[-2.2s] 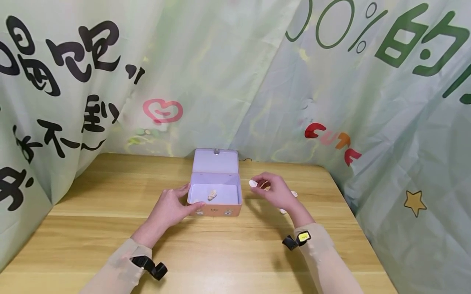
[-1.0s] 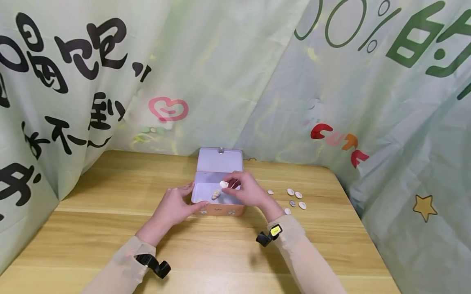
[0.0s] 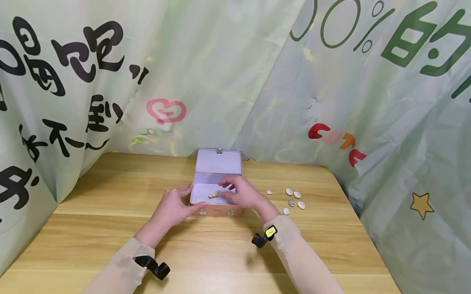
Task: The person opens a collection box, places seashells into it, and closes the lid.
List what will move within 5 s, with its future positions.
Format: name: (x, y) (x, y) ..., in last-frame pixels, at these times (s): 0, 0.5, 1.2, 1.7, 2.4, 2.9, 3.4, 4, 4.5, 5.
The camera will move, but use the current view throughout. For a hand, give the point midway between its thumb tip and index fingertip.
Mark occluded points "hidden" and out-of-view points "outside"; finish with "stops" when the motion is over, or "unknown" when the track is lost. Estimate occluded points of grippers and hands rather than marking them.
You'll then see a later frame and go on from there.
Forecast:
small pointed seashell: (269, 192) (269, 192) (269, 192) (269, 192) (269, 192) (269, 190) (260, 179) (239, 176) (229, 180) (222, 185)
right hand: (222, 191) (237, 188) (264, 186) (274, 190) (272, 192) (271, 191) (261, 181) (242, 178) (231, 181) (223, 187)

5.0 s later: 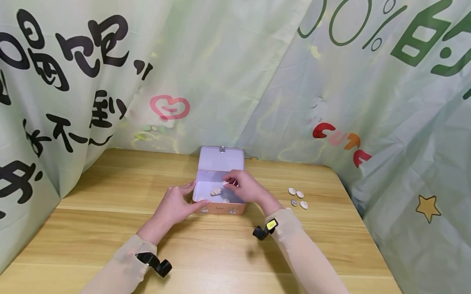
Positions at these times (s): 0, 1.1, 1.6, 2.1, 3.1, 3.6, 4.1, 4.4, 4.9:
small pointed seashell: (225, 183) (232, 196) stops
white oval seashell: (292, 191) (292, 191) hidden hidden (290, 184) (275, 176) (257, 173) (246, 174) (230, 180)
right hand: (226, 185) (252, 181) (280, 181) (294, 186) (294, 185) (277, 177) (257, 176) (247, 177) (231, 183)

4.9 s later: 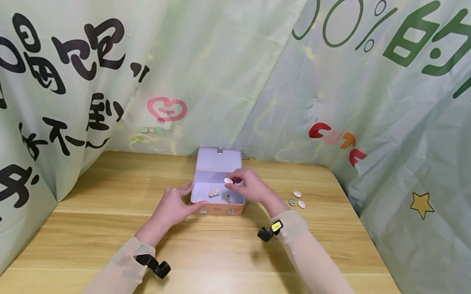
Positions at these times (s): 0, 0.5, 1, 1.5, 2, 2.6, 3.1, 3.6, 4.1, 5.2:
white oval seashell: (228, 180) (223, 186) (225, 197) stops
white oval seashell: (297, 194) (297, 194) (297, 194) (297, 194) hidden hidden (297, 194) (297, 193) (291, 186) (237, 182)
right hand: (229, 184) (225, 189) (226, 185) (247, 180) (271, 182) (293, 186) (301, 192) (299, 195) (294, 186) (237, 184)

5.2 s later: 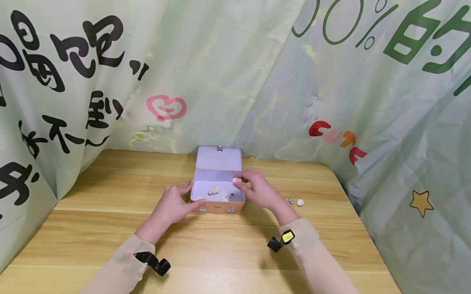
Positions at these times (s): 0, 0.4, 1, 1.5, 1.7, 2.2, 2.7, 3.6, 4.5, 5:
white oval seashell: (237, 180) (226, 184) (220, 197) stops
round white seashell: (286, 209) (286, 209) (286, 209) (286, 209) (286, 209) (286, 209) (286, 209) (284, 207) (263, 181) (248, 176)
right hand: (237, 182) (225, 187) (222, 188) (234, 185) (245, 185) (272, 191) (287, 207) (286, 210) (264, 183) (248, 179)

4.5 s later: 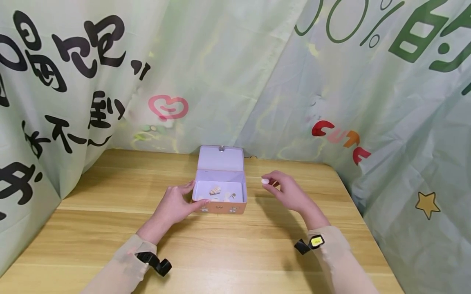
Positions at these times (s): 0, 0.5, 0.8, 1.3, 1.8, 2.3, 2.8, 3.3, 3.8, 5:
round white seashell: (265, 181) (250, 177) (240, 178) (231, 178) (227, 180) (225, 188) stops
right hand: (266, 183) (250, 180) (242, 180) (232, 181) (228, 183) (235, 179) (258, 177) (281, 184) (294, 195) (296, 202)

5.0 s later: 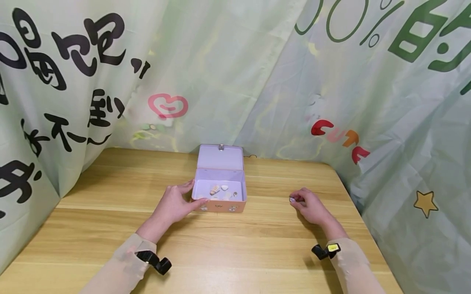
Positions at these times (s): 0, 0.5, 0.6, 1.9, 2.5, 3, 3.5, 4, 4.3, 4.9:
gray patterned seashell: (292, 199) (291, 192) (290, 190) (250, 177) (230, 177) (220, 183) (220, 197) stops
right hand: (295, 201) (294, 191) (293, 189) (252, 178) (231, 179) (222, 183) (230, 183) (255, 182) (272, 185) (299, 193)

